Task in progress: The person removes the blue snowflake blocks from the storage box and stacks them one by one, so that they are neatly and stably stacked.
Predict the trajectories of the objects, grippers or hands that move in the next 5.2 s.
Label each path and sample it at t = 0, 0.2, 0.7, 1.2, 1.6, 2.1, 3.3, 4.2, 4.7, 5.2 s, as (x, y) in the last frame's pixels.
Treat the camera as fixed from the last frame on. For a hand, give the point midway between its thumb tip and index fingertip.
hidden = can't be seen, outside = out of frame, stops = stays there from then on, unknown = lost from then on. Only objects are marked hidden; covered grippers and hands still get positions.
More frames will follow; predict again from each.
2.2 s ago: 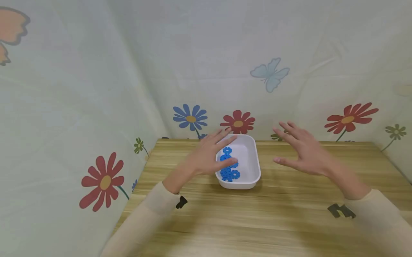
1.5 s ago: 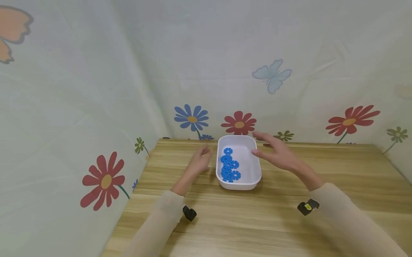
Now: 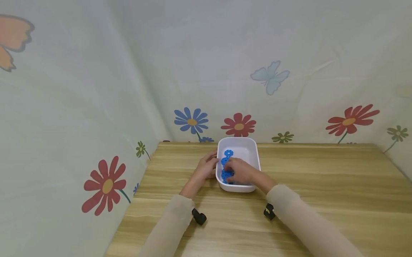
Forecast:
blue snowflake block: (227, 175) (227, 175) (227, 175) (227, 175) (227, 174) (237, 161) (274, 160) stops
right hand: (220, 175) (220, 175) (220, 175) (221, 175) (220, 175) (228, 162) (267, 158) (267, 159) (240, 150) (223, 157)

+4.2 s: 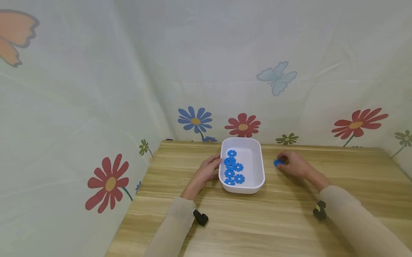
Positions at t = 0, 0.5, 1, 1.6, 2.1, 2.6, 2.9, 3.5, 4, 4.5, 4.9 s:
right hand: (271, 160) (244, 151) (226, 157) (225, 165) stops

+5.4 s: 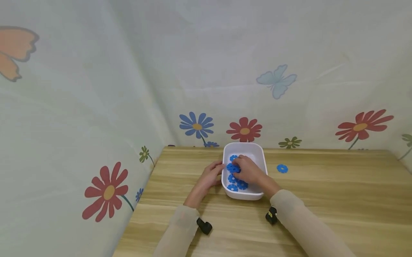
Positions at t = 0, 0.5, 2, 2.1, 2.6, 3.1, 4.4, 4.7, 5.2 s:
blue snowflake block: (235, 169) (233, 169) (283, 164) (283, 165) (282, 167) stops
right hand: (227, 168) (226, 167) (275, 162) (275, 164) (275, 165) (275, 166) (273, 161) (257, 156) (230, 161)

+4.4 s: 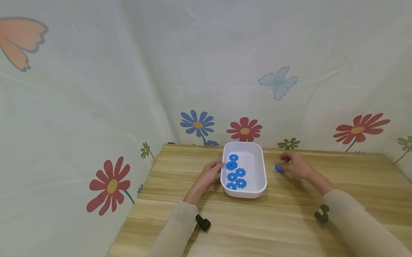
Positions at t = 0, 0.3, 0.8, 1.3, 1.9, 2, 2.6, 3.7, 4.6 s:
blue snowflake block: (232, 166) (232, 166) (232, 166) (232, 166) (232, 165) (232, 165) (232, 166) (244, 158) (282, 160)
right hand: (272, 161) (256, 156) (230, 160) (226, 163) (225, 165) (226, 165) (225, 165) (237, 159) (275, 159)

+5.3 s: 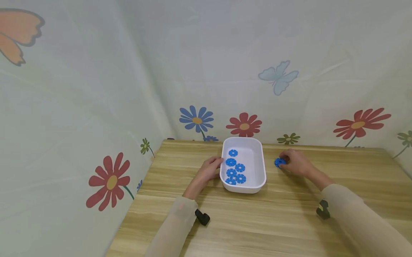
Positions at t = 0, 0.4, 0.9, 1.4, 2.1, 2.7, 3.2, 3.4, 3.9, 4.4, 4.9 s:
right hand: (274, 160) (273, 161) (272, 161) (273, 161) (273, 161) (248, 152) (231, 152) (229, 150) (226, 151) (228, 154) (230, 155)

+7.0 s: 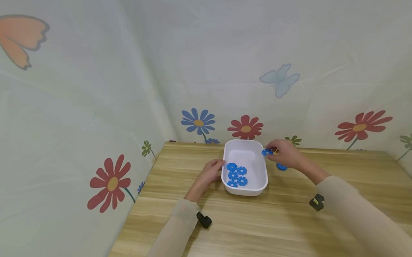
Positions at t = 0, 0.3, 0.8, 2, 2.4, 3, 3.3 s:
blue snowflake block: (267, 152) (276, 158) (282, 164) stops
right hand: (260, 153) (268, 158) (275, 163) stops

